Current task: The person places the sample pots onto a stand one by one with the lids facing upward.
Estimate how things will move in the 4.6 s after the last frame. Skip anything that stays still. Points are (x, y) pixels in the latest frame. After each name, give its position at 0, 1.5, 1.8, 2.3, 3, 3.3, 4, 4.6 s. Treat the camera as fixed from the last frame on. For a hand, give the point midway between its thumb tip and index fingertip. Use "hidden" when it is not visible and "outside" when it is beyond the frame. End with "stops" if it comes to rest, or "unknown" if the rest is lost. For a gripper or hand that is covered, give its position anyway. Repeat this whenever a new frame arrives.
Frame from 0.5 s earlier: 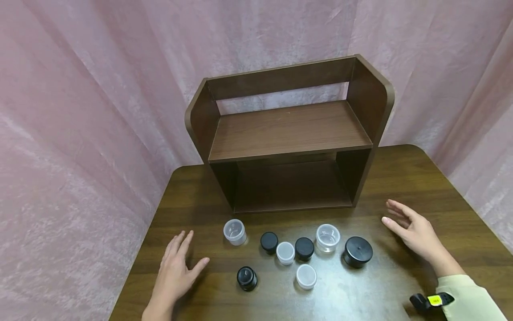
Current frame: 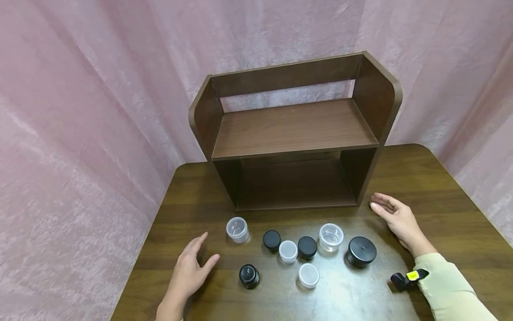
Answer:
large clear plastic pot: (238, 230) (238, 230) (239, 230) (235, 228) (249, 215) (272, 197) (332, 136) (353, 114)
left hand: (211, 243) (237, 227) (238, 230) (234, 228) (250, 216) (272, 198) (326, 135) (348, 113)
right hand: (369, 200) (356, 195) stops

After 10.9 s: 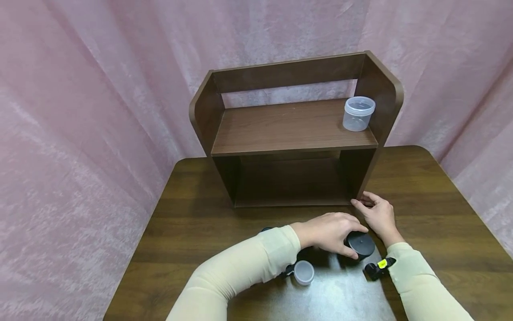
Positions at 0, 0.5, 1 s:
large black plastic pot: (360, 246) (366, 221) (362, 179)
left hand: (360, 243) (365, 218) (358, 176)

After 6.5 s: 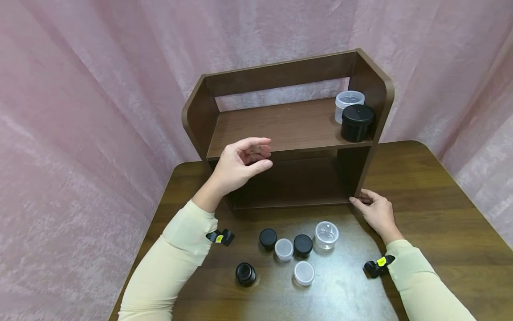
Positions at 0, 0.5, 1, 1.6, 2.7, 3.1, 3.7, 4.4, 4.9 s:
large clear plastic pot: (325, 235) (325, 235) (325, 235) (325, 235) (325, 235) (326, 232) (329, 222) (322, 201) (315, 183)
left hand: (268, 154) (291, 188) (316, 214) (328, 229) (326, 234) (327, 230) (330, 220) (321, 198) (313, 179)

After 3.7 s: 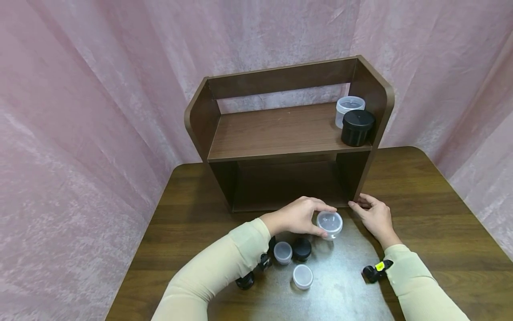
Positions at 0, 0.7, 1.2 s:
large clear plastic pot: (329, 226) (322, 204) (316, 186)
left hand: (329, 223) (321, 202) (314, 182)

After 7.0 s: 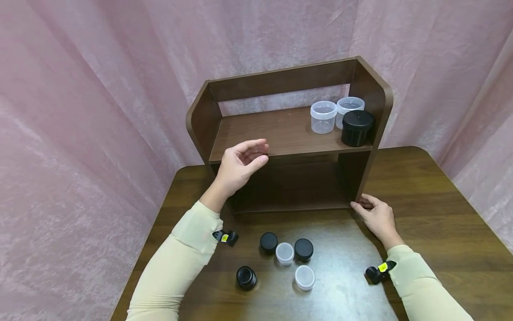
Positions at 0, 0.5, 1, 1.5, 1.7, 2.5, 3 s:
small black plastic pot: (246, 278) (246, 278) (246, 278) (247, 278) (246, 278) (236, 243) (235, 241)
left hand: (264, 150) (258, 212) (255, 254) (251, 279) (249, 275) (240, 240) (238, 241)

